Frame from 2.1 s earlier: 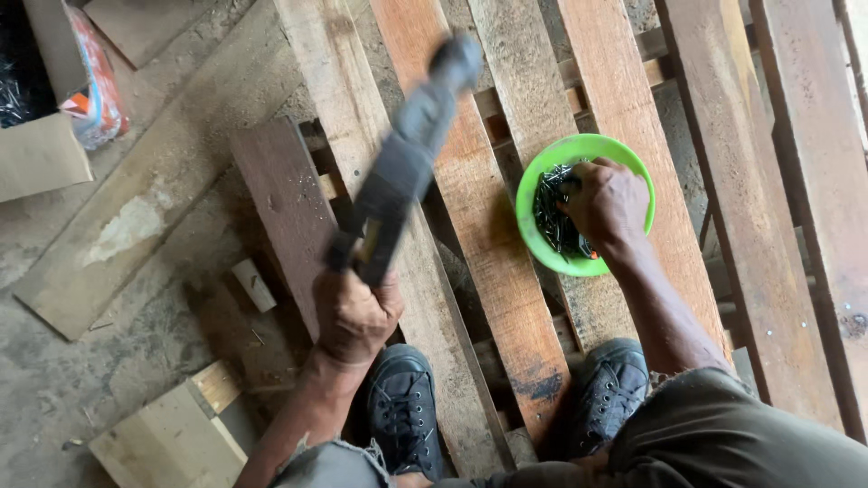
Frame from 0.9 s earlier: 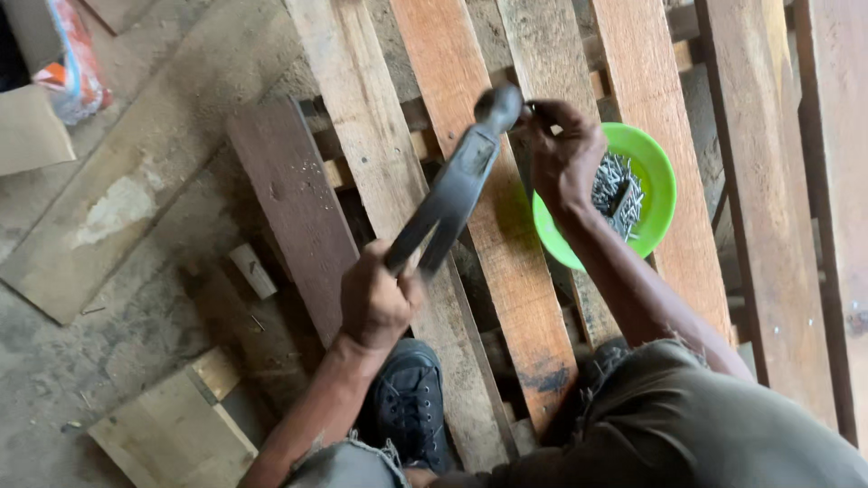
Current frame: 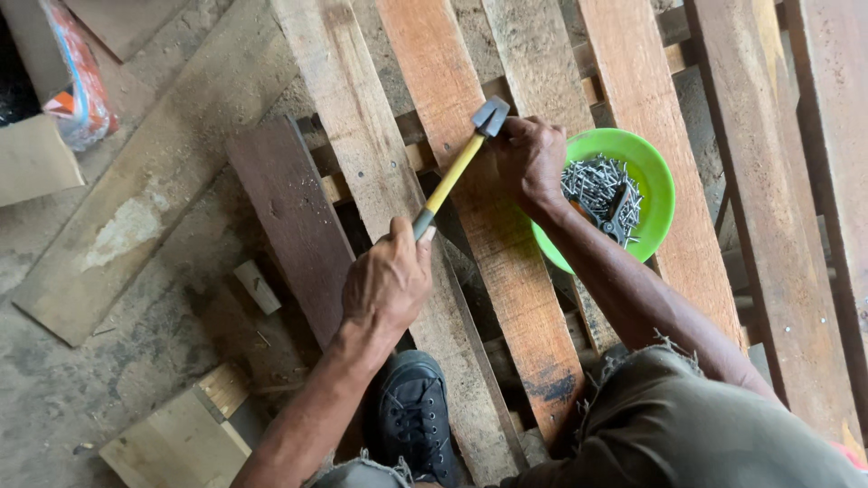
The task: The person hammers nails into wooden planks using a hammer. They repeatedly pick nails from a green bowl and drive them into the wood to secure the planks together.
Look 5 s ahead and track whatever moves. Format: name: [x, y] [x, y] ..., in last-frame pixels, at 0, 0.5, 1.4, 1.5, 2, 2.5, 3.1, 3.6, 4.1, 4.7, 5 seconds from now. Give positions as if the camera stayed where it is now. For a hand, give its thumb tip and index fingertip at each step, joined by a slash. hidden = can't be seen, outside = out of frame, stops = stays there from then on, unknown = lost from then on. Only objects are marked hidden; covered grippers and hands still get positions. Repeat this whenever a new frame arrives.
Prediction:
claw hammer with yellow handle: [456, 169] [456, 158] [460, 185] [466, 181] [436, 172] [443, 180] [518, 154] [519, 145] [517, 149] [569, 155] [481, 127]
steel nail: [499, 130] hidden hidden hidden [482, 136] stops
steel nail: hidden hidden [660, 198] [672, 186] [626, 148] [581, 112] [583, 111] [584, 110] [572, 109] [557, 108] hidden
left hand: [425, 238]/[415, 243] [431, 237]/[418, 239] [454, 244]/[435, 247] [445, 244]/[432, 246] [428, 233]/[412, 239] [425, 246]/[418, 249] [481, 219]/[463, 225] [484, 208]/[469, 211] [484, 221]/[467, 217] [520, 223]/[496, 221] [466, 203]/[445, 203]
right hand: [488, 132]/[497, 135] [536, 176]/[548, 162] [613, 180]/[613, 173] [620, 172]/[619, 168] [670, 144]/[660, 145] [552, 109]/[559, 108] [549, 115]/[550, 117] [553, 120]/[551, 120] [630, 168]/[637, 168] [645, 153]/[653, 151] [644, 182]/[654, 172]

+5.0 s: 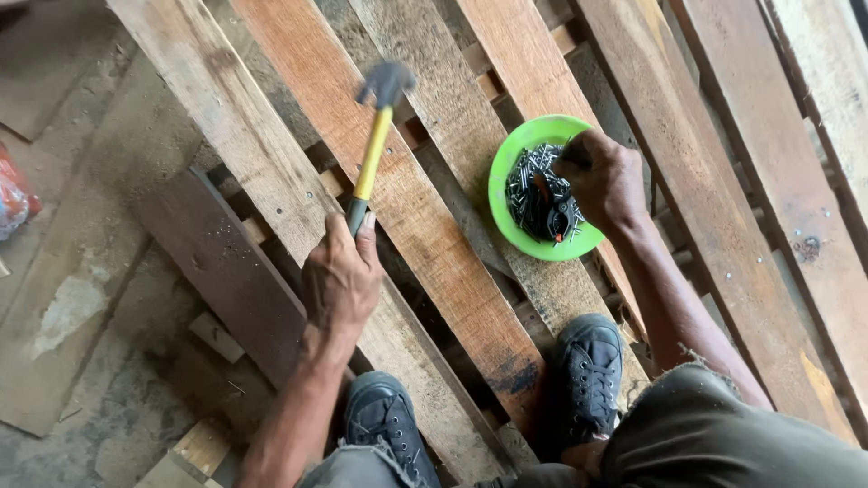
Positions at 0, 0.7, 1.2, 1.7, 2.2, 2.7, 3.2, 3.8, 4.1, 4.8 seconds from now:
claw hammer with yellow handle: [373, 152] [416, 185] [408, 155] [448, 144] [464, 125] [439, 150] [447, 146] [449, 168] [436, 156] [425, 171]
round green bowl of nails with a spring clamp: [553, 187] [553, 187] [553, 187] [553, 187] [553, 187] [570, 182] [575, 195] [580, 210] [613, 175] [668, 167]
steel nail: [566, 161] [557, 121] [491, 93] [493, 102] hidden hidden hidden hidden hidden hidden
left hand: [374, 227]/[358, 230] [400, 234]/[384, 242] [402, 223]/[389, 233] [427, 204]/[408, 216] [442, 198]/[424, 203] [441, 206]/[421, 194] [430, 209]/[412, 204] [438, 205]/[419, 210] [428, 225]/[411, 230] [420, 228]/[400, 242]
right hand: [556, 169]/[562, 158] [550, 107]/[552, 105] [478, 98]/[474, 89] [484, 101]/[505, 120] [531, 91]/[529, 85] [614, 154]/[609, 135] [625, 167]/[622, 151] [646, 178]/[639, 184] [680, 177]/[669, 178] [749, 159]/[735, 165]

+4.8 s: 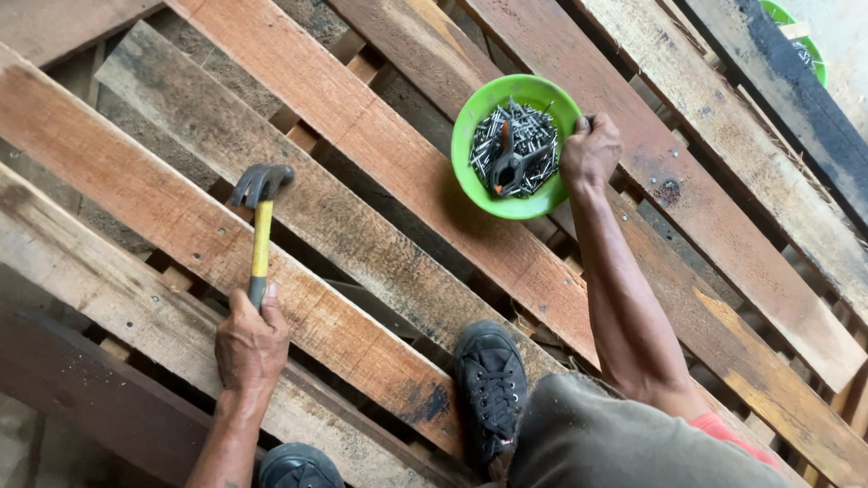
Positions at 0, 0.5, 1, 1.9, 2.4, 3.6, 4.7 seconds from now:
claw hammer with yellow handle: [262, 233] [250, 238] [247, 177] [275, 192] [246, 163] [247, 143] [247, 124]
steel nail: hidden hidden [509, 105] [388, 103] [322, 102] hidden hidden
left hand: [273, 292]/[261, 309] [265, 301]/[251, 306] [251, 241]/[234, 264] [267, 244]/[267, 263] [237, 222]/[236, 241] [221, 201]/[213, 211] [236, 202]/[222, 210]
right hand: [583, 119]/[574, 128] [484, 142]/[485, 135] [484, 99]/[492, 98] [410, 73]/[410, 97] [321, 100]/[321, 103] [333, 105]/[341, 92] [388, 146]/[385, 141]

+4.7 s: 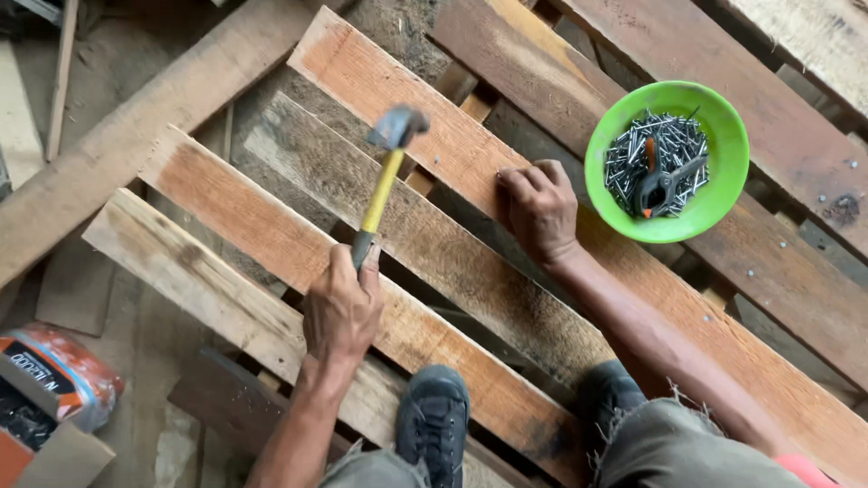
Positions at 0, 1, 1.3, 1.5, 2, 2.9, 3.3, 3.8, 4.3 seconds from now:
claw hammer with yellow handle: [382, 187] [359, 200] [393, 187] [416, 166] [437, 150] [366, 191] [415, 127] [394, 167] [420, 185]
steel nail: hidden [478, 124] [470, 121] [463, 123] [461, 126] [457, 131] [457, 131] [457, 131] hidden
left hand: [379, 265]/[363, 270] [376, 265]/[365, 279] [391, 251]/[379, 257] [404, 240]/[385, 246] [411, 233]/[392, 234] [408, 234]/[376, 229] [430, 222]/[405, 207] [410, 237]/[385, 236] [411, 246]/[394, 254]
right hand: [506, 186]/[505, 182] [470, 127]/[472, 122] [460, 123]/[464, 120] [458, 129]/[460, 126] [463, 138]/[472, 127] [491, 171]/[496, 126] [495, 181]/[493, 151] [625, 160]/[626, 153] [629, 154]/[628, 146]

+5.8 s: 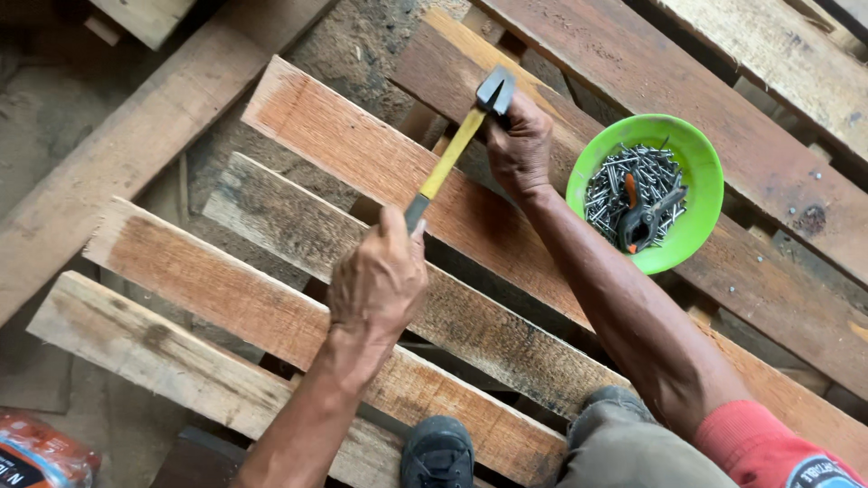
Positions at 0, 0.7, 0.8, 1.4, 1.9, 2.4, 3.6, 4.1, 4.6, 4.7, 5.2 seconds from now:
claw hammer with yellow handle: [453, 150] [475, 123] [443, 144] [480, 71] [458, 78] [434, 134] [423, 126] [485, 83] [485, 73] [502, 12] outside
steel nail: hidden hidden hidden hidden hidden [529, 79] [523, 48] [514, 53] [505, 58] stops
left hand: [419, 223]/[404, 233] [436, 224]/[419, 228] [421, 217]/[403, 227] [456, 204]/[428, 201] [455, 206]/[424, 190] [440, 226]/[406, 202] [414, 206]/[397, 222] [447, 175]/[431, 189] [445, 163]/[430, 179] [473, 149]/[443, 162] [457, 112]/[427, 118]
right hand: [485, 108]/[480, 108] [500, 112]/[511, 101] [517, 117]/[518, 90] [521, 110]/[528, 84] [535, 105]/[538, 69] [515, 81]/[520, 79] [516, 48]/[513, 53] [509, 63]/[503, 61] [532, 85]/[540, 54] [535, 84]/[543, 52] [544, 82]/[555, 53]

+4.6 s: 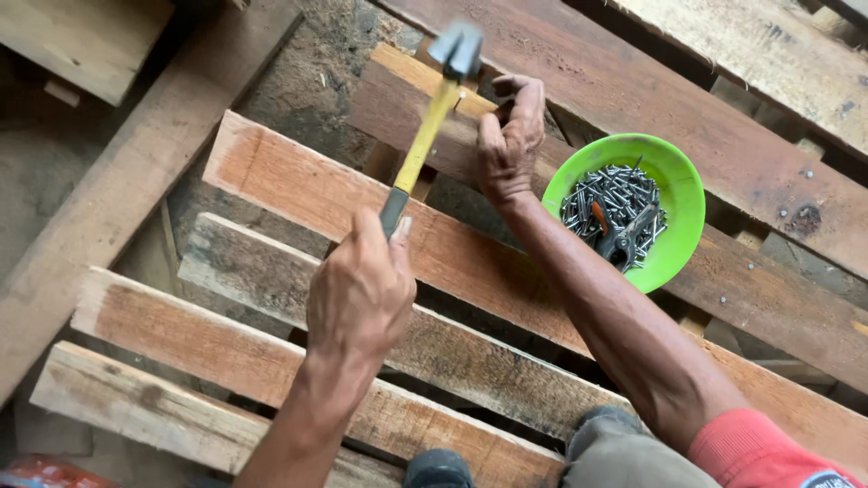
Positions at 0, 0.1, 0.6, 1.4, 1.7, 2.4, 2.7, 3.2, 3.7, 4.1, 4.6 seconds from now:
claw hammer with yellow handle: [427, 131] [423, 88] [181, 101] [448, 97] [442, 156] [434, 146] [423, 178] [401, 193] [388, 182] [386, 181] [384, 172]
round green bowl of nails with a spring clamp: [624, 213] [624, 213] [624, 213] [624, 213] [612, 218] [606, 176] [700, 72] [753, 42] [755, 50] stops
left hand: [396, 229]/[385, 243] [408, 234]/[386, 239] [365, 233]/[344, 229] [427, 224]/[397, 225] [432, 225]/[406, 234] [426, 220]/[398, 233] [420, 233]/[398, 253] [406, 237]/[389, 255] [403, 237]/[382, 257] [406, 235]/[384, 257] [408, 227]/[388, 259]
right hand: [489, 120]/[493, 88] [493, 118]/[496, 86] [502, 114]/[510, 84] [614, 87]/[615, 76] [669, 170]/[705, 179] [686, 164]/[682, 162] [780, 72]/[775, 75] [802, 77]/[812, 72] [761, 69]/[767, 68] [714, 58]/[711, 51] outside

